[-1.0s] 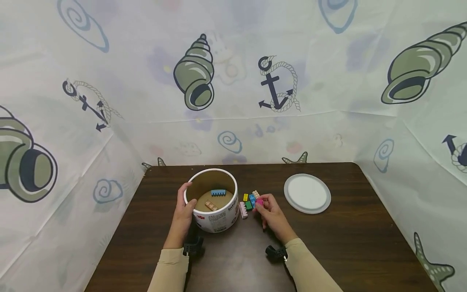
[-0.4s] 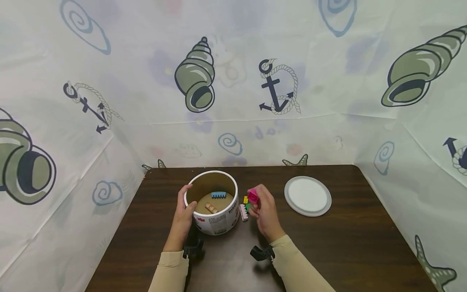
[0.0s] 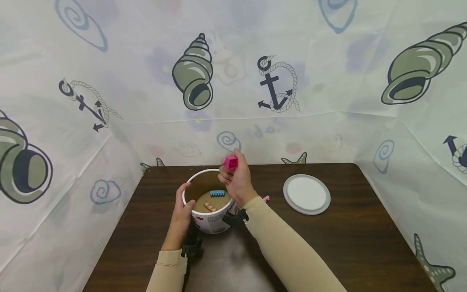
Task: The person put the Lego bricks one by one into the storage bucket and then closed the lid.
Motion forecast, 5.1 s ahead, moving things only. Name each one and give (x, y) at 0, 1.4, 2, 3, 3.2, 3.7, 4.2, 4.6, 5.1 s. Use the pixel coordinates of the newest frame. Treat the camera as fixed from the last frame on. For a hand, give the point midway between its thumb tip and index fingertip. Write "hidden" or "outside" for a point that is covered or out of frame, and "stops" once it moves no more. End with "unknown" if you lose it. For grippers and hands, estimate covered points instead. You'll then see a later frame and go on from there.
magenta Lego brick: (231, 162) (210, 170) (207, 204) hidden hidden hidden hidden hidden hidden
right hand: (223, 158) (204, 161) (209, 161) (210, 184) (216, 190) (243, 194) (253, 201) (246, 205) (245, 208)

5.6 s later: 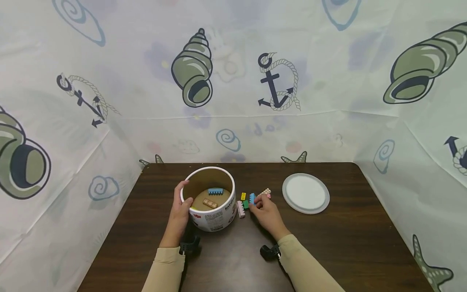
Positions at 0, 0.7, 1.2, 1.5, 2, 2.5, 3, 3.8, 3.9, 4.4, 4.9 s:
long blue Lego brick: (252, 199) (251, 201) (249, 194) (243, 197) (219, 171) (211, 175) (206, 184) (207, 185) (207, 185) (215, 204) (215, 204)
right hand: (246, 205) (245, 201) (249, 194) (243, 191) (210, 164) (205, 169) (199, 174) (194, 176) (194, 176) (195, 176) (191, 182)

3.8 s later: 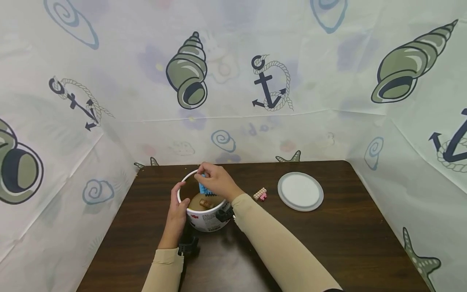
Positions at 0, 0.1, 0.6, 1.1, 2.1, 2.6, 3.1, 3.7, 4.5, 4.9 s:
long blue Lego brick: (204, 185) (203, 185) (209, 206) stops
right hand: (191, 177) (191, 177) (192, 176) (188, 183) (222, 195) (256, 194) (255, 196) (257, 193) (259, 195) (255, 191)

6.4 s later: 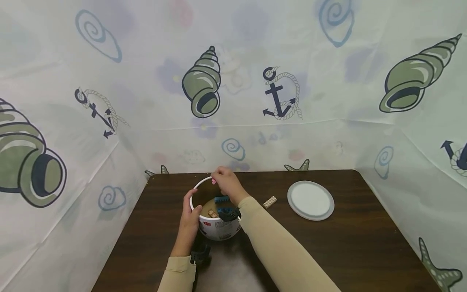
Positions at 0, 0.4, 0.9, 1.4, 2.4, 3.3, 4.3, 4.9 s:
small pink Lego brick: (214, 181) (214, 203) stops
long cream Lego brick: (270, 202) (270, 202) (270, 202) (270, 202) (270, 202) (269, 204) (262, 187) (223, 175)
right hand: (207, 178) (205, 175) (209, 171) (228, 184) (271, 197) (259, 203) (256, 182) (214, 170)

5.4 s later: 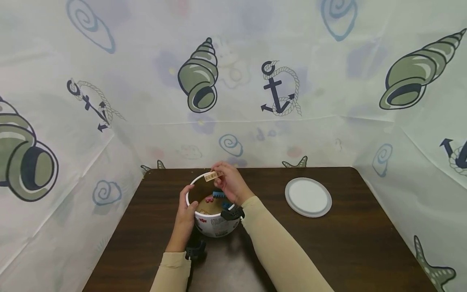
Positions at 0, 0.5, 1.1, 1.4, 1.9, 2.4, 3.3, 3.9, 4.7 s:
long cream Lego brick: (212, 175) (201, 207) stops
green Lego brick: (249, 209) (249, 209) (249, 209) (249, 209) (249, 209) (249, 209) (249, 208) (250, 202) (244, 175)
right hand: (208, 169) (210, 167) (210, 167) (207, 173) (229, 193) (253, 195) (240, 208) (241, 200) (238, 174)

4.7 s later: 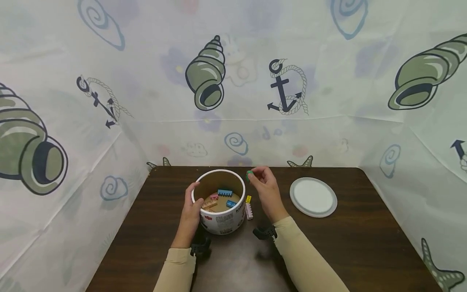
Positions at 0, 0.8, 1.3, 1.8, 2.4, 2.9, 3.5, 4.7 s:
green Lego brick: (250, 174) (222, 169) (213, 210) hidden hidden hidden hidden hidden
right hand: (244, 173) (216, 165) (214, 169) (218, 172) (247, 187) (251, 201) (243, 208) (244, 205)

